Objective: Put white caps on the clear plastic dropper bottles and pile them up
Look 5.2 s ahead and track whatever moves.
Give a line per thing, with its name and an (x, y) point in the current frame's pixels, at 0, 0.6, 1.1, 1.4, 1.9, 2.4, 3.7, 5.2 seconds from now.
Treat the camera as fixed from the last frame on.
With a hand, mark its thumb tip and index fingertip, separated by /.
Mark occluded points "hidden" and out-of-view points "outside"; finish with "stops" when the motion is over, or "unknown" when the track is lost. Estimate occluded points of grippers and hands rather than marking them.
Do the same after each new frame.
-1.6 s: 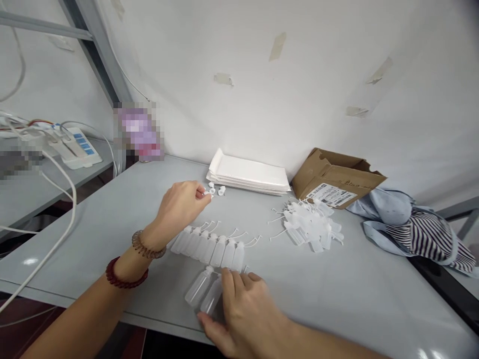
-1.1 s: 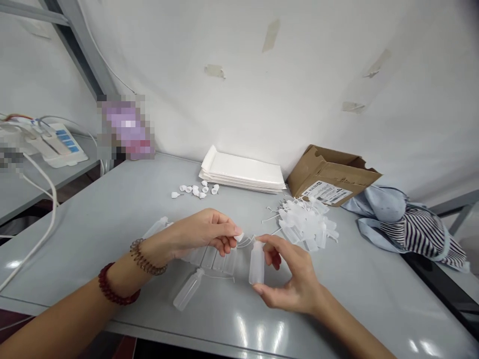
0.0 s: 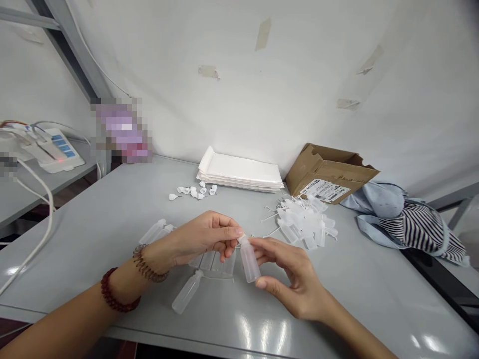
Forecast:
clear plastic dropper bottle: (249, 260) (253, 251) (259, 238) (257, 245) (258, 236) (255, 234) (260, 239) (262, 239)
left hand: (246, 233)/(244, 247) (244, 231)/(240, 244) (245, 229)/(241, 240) (245, 230)/(238, 243) (244, 227)/(243, 239) (245, 224)/(240, 237) (249, 227)/(241, 252) (250, 240)/(251, 245)
right hand: (256, 283)/(246, 243) (266, 259)/(248, 238) (273, 239)/(261, 233) (268, 248)/(254, 235) (273, 237)/(259, 229) (270, 247)/(257, 233) (270, 247)/(266, 238) (269, 240)/(268, 241)

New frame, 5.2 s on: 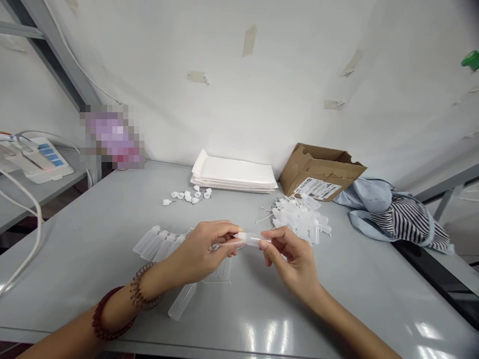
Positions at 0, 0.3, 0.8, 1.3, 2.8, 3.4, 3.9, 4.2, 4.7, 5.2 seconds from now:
clear plastic dropper bottle: (256, 239) (258, 236) (318, 210) hidden hidden hidden hidden hidden hidden hidden
clear plastic dropper bottle: (183, 300) (183, 300) (183, 300) (183, 300) (199, 313) (244, 253) (245, 250) (244, 253) (240, 255) (238, 253)
white needle-tip cap: hidden hidden hidden hidden (204, 206) (235, 227) stops
left hand: (244, 242)/(245, 247) (239, 236)/(245, 230) (193, 201)/(196, 195) (194, 208)/(199, 213) (204, 209)/(207, 205) (238, 226)/(241, 225) (237, 224)/(240, 225) (238, 221)/(237, 230) (235, 220)/(236, 233) (236, 221)/(240, 231)
right hand: (263, 241)/(262, 241) (263, 237)/(267, 238) (317, 207)/(324, 209) (319, 208)/(322, 211) (202, 322)/(191, 302) (249, 266)/(238, 249) (250, 266)/(246, 247) (251, 268)/(244, 252) (248, 267)/(240, 262) (249, 267)/(237, 259)

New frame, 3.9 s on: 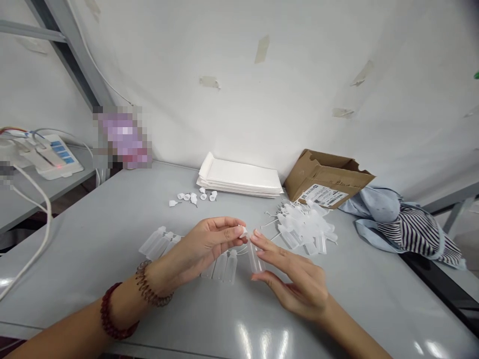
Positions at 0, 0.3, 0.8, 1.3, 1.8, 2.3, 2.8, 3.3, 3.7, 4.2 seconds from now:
white needle-tip cap: (243, 231) (242, 233) (241, 233) (243, 235) (241, 231) (244, 233) (248, 235) (248, 238) stops
left hand: (246, 229)/(248, 230) (246, 226)/(245, 235) (243, 224)/(244, 238) (244, 226)/(248, 236) (244, 223)/(247, 232) (243, 229)/(242, 221) (247, 230)/(244, 222) (247, 237)/(249, 230) stops
right hand: (258, 272)/(256, 253) (258, 275)/(253, 258) (255, 274)/(248, 268) (256, 273)/(245, 265) (258, 267)/(250, 256) (260, 259)/(255, 238) (266, 244)/(260, 266) (265, 249)/(251, 267) (267, 251)/(250, 266) (263, 245)/(259, 271)

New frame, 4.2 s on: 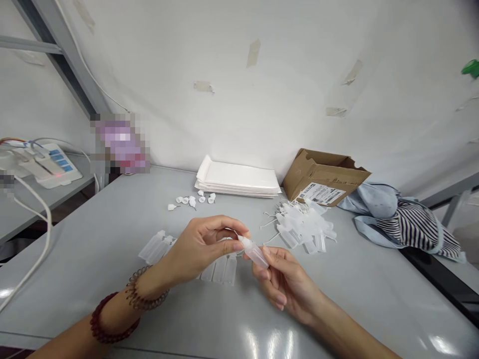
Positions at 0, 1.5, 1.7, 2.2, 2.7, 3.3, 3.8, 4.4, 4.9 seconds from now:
clear plastic dropper bottle: (257, 255) (261, 250) (262, 252) (264, 255) (262, 254) (259, 258) (261, 255) (295, 217) (309, 214)
white needle-tip cap: (245, 242) (246, 247) (250, 253) (248, 253) (251, 255) (247, 255) (249, 255) (285, 208) hidden
left hand: (244, 241)/(248, 234) (250, 248)/(245, 264) (254, 259)/(251, 260) (255, 253)/(248, 282) (251, 259)/(242, 269) (252, 256)/(239, 279) (252, 257)/(243, 266) (222, 213)/(221, 219) (167, 199)/(166, 193)
right hand: (261, 245)/(257, 272) (269, 255)/(257, 245) (273, 240)/(258, 255) (269, 264)/(260, 247) (265, 241)/(269, 266) (267, 256)/(254, 257) (261, 241)/(269, 267) (289, 219)/(288, 214) (308, 218)/(315, 226)

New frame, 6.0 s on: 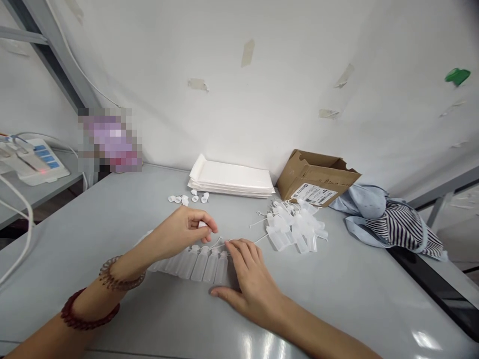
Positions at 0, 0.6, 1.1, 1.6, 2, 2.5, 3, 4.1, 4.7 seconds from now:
clear plastic dropper bottle: (222, 269) (228, 267) (235, 257) (229, 267) (233, 263) (235, 261) (237, 257) (245, 261) (243, 257)
white needle-tip cap: hidden hidden hidden (230, 233) (235, 238) (232, 237) (231, 235) (237, 242) (237, 236)
left hand: (214, 228)/(216, 232) (217, 217)/(218, 221) (223, 220)/(221, 225) (231, 226)/(243, 226) (235, 234)/(248, 231) (237, 232)/(236, 226) (234, 232)/(233, 218) (236, 243)/(240, 238) (236, 238)/(241, 230)
right hand: (211, 292)/(220, 245) (228, 280)/(224, 253) (241, 269)/(234, 244) (232, 281)/(230, 253) (237, 274)/(235, 247) (239, 275)/(237, 253) (244, 272)/(241, 259) (250, 252)/(241, 268) (247, 249)/(239, 264)

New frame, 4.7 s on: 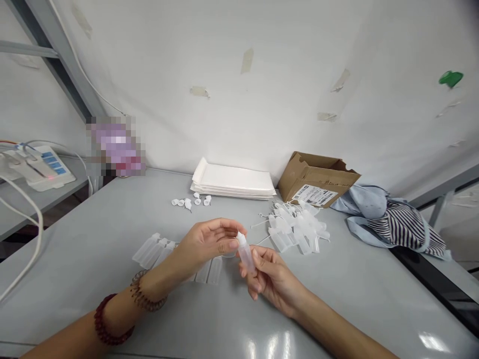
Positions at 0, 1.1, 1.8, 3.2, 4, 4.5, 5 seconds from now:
clear plastic dropper bottle: (247, 258) (253, 253) (252, 254) (292, 216) (294, 225) hidden hidden
white needle-tip cap: (241, 238) (240, 250) (240, 249) (280, 209) (285, 211) hidden hidden
white needle-tip cap: hidden hidden hidden hidden (188, 203) (190, 216) (192, 216)
left hand: (240, 240)/(244, 232) (243, 250)/(244, 254) (243, 242)/(233, 266) (188, 209)/(197, 206) (186, 213)/(191, 217) (189, 215)/(192, 220) (193, 216)/(194, 219)
right hand: (251, 250)/(243, 265) (253, 245)/(260, 270) (255, 262)/(247, 243) (289, 216)/(284, 212) (287, 219)/(287, 219) (213, 286)/(220, 249) (210, 291)/(213, 258)

